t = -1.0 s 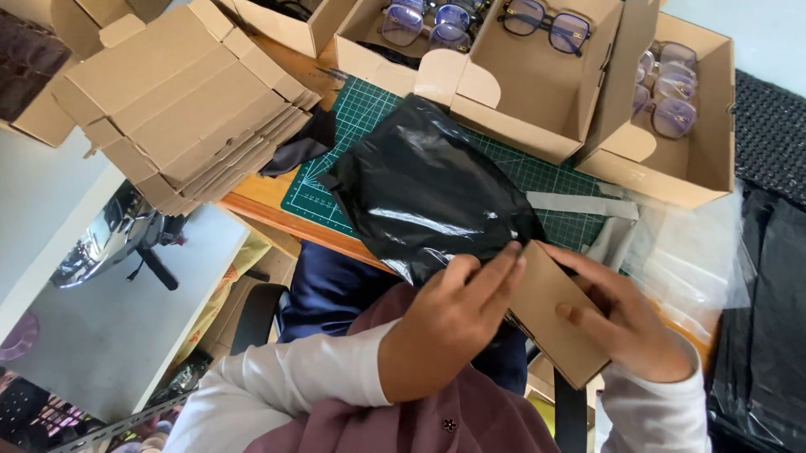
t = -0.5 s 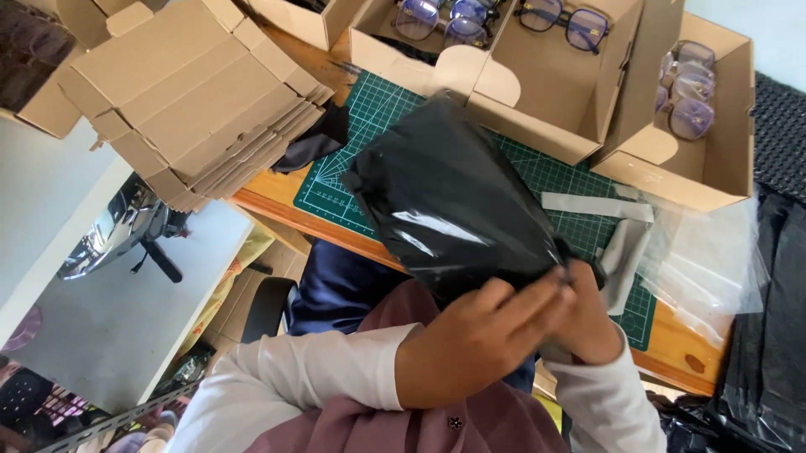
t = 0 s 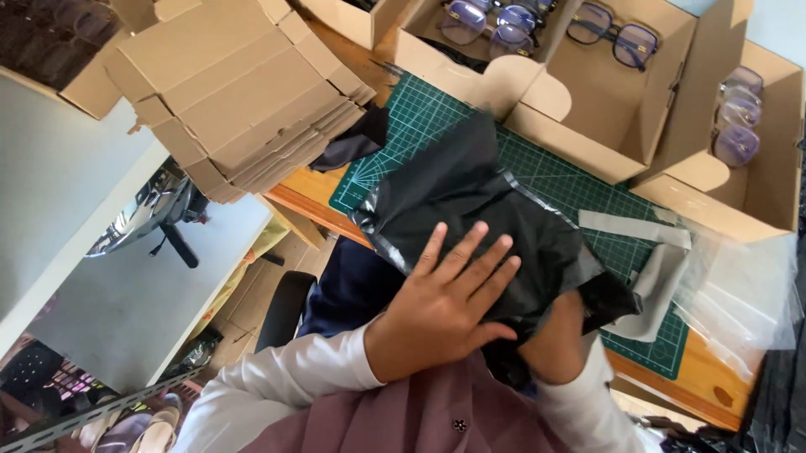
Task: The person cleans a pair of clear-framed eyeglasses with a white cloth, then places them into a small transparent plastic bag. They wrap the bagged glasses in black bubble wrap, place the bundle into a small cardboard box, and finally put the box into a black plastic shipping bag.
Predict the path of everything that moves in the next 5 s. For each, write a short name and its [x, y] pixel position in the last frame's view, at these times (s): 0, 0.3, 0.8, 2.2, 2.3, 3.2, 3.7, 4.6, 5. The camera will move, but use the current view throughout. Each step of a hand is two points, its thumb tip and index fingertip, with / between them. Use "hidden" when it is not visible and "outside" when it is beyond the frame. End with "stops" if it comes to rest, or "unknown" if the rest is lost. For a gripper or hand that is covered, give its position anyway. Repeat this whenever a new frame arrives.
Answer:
black plastic shipping bag: [485, 233] [489, 234] [499, 215] [502, 214] [502, 215] [490, 258] [485, 234] [506, 237] [505, 243]
left hand: [520, 338]/[516, 262] [529, 349]/[537, 255] [535, 305]/[558, 219] [482, 284]/[484, 178] [440, 320]/[458, 200] [425, 310]/[424, 238] [438, 210]/[405, 180] [449, 199]/[451, 198] [453, 277]/[472, 194]
right hand: [551, 272]/[555, 283] [548, 264]/[550, 273] [569, 274]/[569, 279] [470, 304]/[491, 252] [479, 307]/[496, 253] [512, 327]/[526, 270] [573, 244]/[568, 262] [550, 295]/[554, 222] [541, 286]/[555, 227]

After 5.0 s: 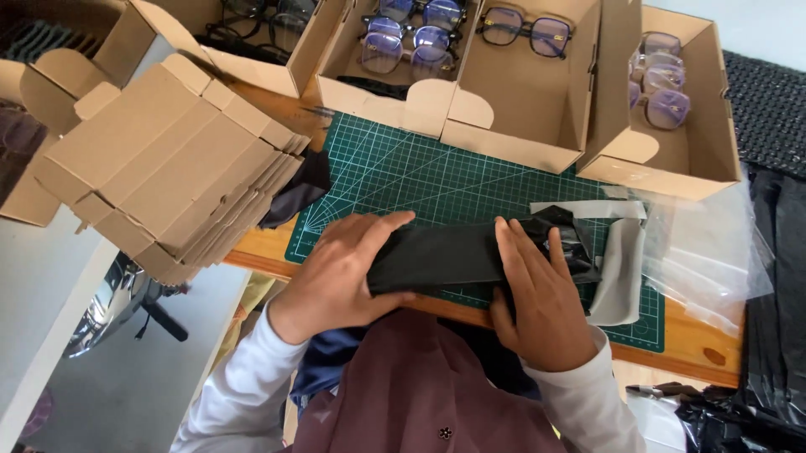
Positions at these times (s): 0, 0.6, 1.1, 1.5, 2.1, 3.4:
black plastic shipping bag: [456, 255] [573, 289] [675, 302] [798, 392] outside hidden
left hand: [414, 299]/[411, 216] [536, 331]/[522, 264] [624, 356]/[615, 276] outside/[714, 367] [653, 362]/[681, 329] [571, 256]/[602, 224]
right hand: [504, 287]/[499, 229] [647, 280]/[694, 263] [623, 325]/[714, 309] [702, 401]/[726, 358] outside [738, 135]/[710, 93]

